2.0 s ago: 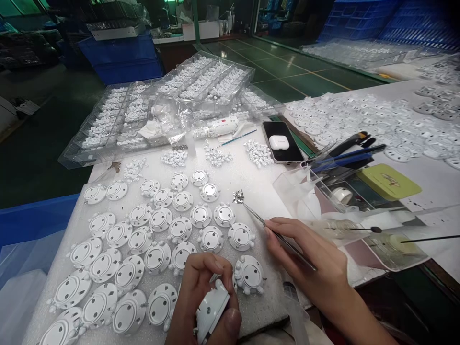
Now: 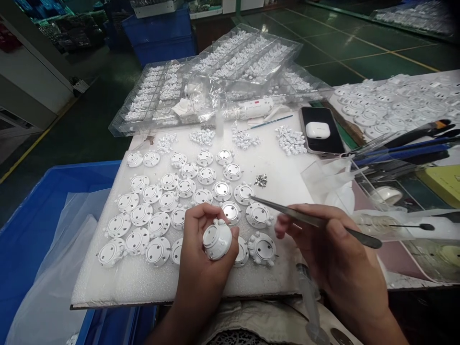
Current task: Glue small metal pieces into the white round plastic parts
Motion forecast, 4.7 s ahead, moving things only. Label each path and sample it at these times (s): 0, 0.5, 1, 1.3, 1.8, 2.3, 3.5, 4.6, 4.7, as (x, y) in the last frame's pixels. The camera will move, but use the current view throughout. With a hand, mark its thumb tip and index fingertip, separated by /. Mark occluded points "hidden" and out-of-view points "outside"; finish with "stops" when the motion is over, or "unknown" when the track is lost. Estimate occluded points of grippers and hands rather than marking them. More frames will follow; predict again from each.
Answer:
metal tweezers: (315, 220) (320, 258) (303, 318) (297, 323) (298, 325) (297, 327) (292, 335) (353, 305) (327, 292)
white round plastic part: (217, 240) (230, 287) (221, 281) (221, 282) (221, 282) (221, 282) (221, 282) (225, 284) (228, 286)
left hand: (233, 226)/(221, 213) (247, 279)/(245, 256) (237, 269)/(234, 253) (238, 271)/(233, 254) (238, 271)/(233, 254) (238, 269)/(233, 252) (238, 270)/(231, 249) (240, 275)/(232, 251) (242, 279)/(235, 252)
right hand: (329, 218)/(299, 210) (292, 252)/(288, 235) (309, 330)/(279, 296) (313, 338)/(274, 304) (314, 336)/(274, 304) (314, 333)/(271, 302) (310, 341)/(268, 307) (314, 292)/(314, 298) (313, 279)/(319, 301)

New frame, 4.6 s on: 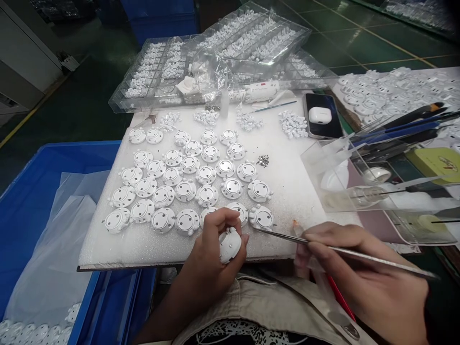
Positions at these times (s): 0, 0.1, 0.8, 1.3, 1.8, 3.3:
metal tweezers: (345, 252) (323, 244) (303, 240) (339, 245) (319, 273) (384, 216)
white round plastic part: (229, 245) (232, 247) (243, 256) (241, 254) (239, 251) (239, 251)
left hand: (242, 240)/(238, 216) (244, 243)/(240, 217) (240, 244)/(259, 230) (240, 245)/(255, 227) (248, 246)/(251, 222) (248, 245)/(247, 222)
right hand: (311, 247)/(311, 250) (312, 234)/(315, 252) (287, 236)/(292, 252) (340, 240)/(333, 247) (299, 323)/(287, 293) (347, 211)/(334, 174)

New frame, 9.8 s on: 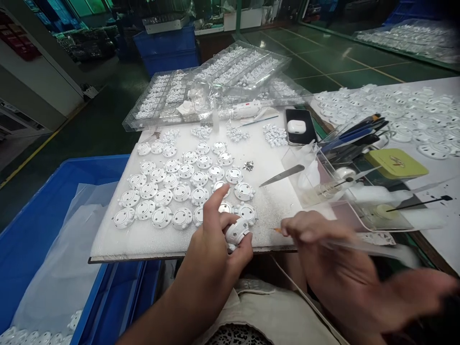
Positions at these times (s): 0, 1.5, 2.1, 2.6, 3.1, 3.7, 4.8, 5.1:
metal tweezers: (283, 175) (278, 174) (274, 173) (255, 160) (254, 162) (253, 163) stops
glue syringe with orange tip: (352, 245) (263, 230) stops
white round plastic part: (237, 231) (220, 202) (228, 209) (226, 206) (225, 203) (225, 205) (219, 198) (222, 199)
small metal piece: hidden hidden hidden hidden hidden (241, 156) (226, 194) (226, 195)
left hand: (243, 235)/(227, 187) (230, 205)/(204, 175) (228, 220)/(214, 181) unknown
right hand: (389, 249)/(308, 242) (262, 182)/(264, 176) (263, 182)/(260, 170) (251, 169)/(248, 165) (251, 171)/(248, 165) (251, 171)/(247, 165) (251, 175)/(259, 186) (245, 177)/(254, 187)

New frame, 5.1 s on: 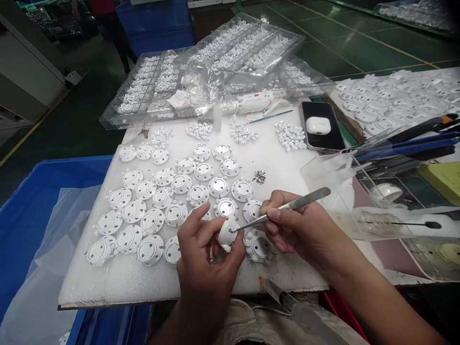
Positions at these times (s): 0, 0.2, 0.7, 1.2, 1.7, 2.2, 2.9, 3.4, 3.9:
metal tweezers: (283, 209) (283, 208) (281, 208) (328, 208) (272, 229) (270, 229) (269, 229) (272, 227) (328, 230)
white round plastic part: (228, 233) (228, 233) (229, 233) (228, 233) (235, 245) (234, 245) (235, 245) (236, 245) (192, 225)
left hand: (237, 232)/(208, 206) (237, 233)/(209, 206) (237, 233)/(211, 208) (237, 232)/(208, 206) (242, 245)/(222, 211) (243, 246)/(224, 212) (241, 246)/(226, 212) (241, 247)/(225, 214) (205, 225)/(188, 209)
right hand: (262, 208)/(272, 219) (262, 206)/(272, 218) (260, 207)/(271, 218) (293, 205)/(291, 210) (244, 239)/(247, 227) (242, 239)/(246, 228) (240, 238)/(244, 226) (244, 232)/(244, 226) (300, 211)/(292, 192)

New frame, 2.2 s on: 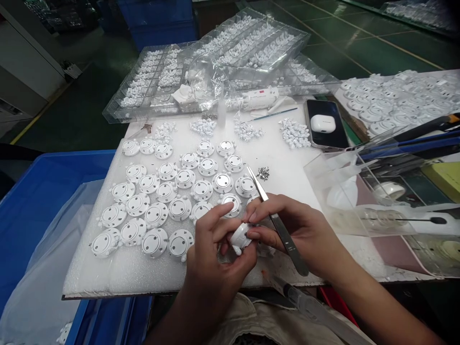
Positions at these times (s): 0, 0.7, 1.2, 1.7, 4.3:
metal tweezers: (277, 222) (277, 222) (280, 220) (338, 223) (312, 226)
white round plastic part: (241, 238) (242, 237) (242, 238) (198, 221) (180, 144)
white round plastic part: (206, 149) (206, 149) (206, 149) (206, 149) outside
left hand: (247, 240)/(230, 206) (246, 240)/(232, 206) (246, 241)/(231, 208) (211, 218)/(195, 202) outside/(271, 291)
right hand: (248, 232)/(252, 221) (246, 231)/(250, 220) (250, 225)/(250, 220) (307, 205)/(300, 187) unknown

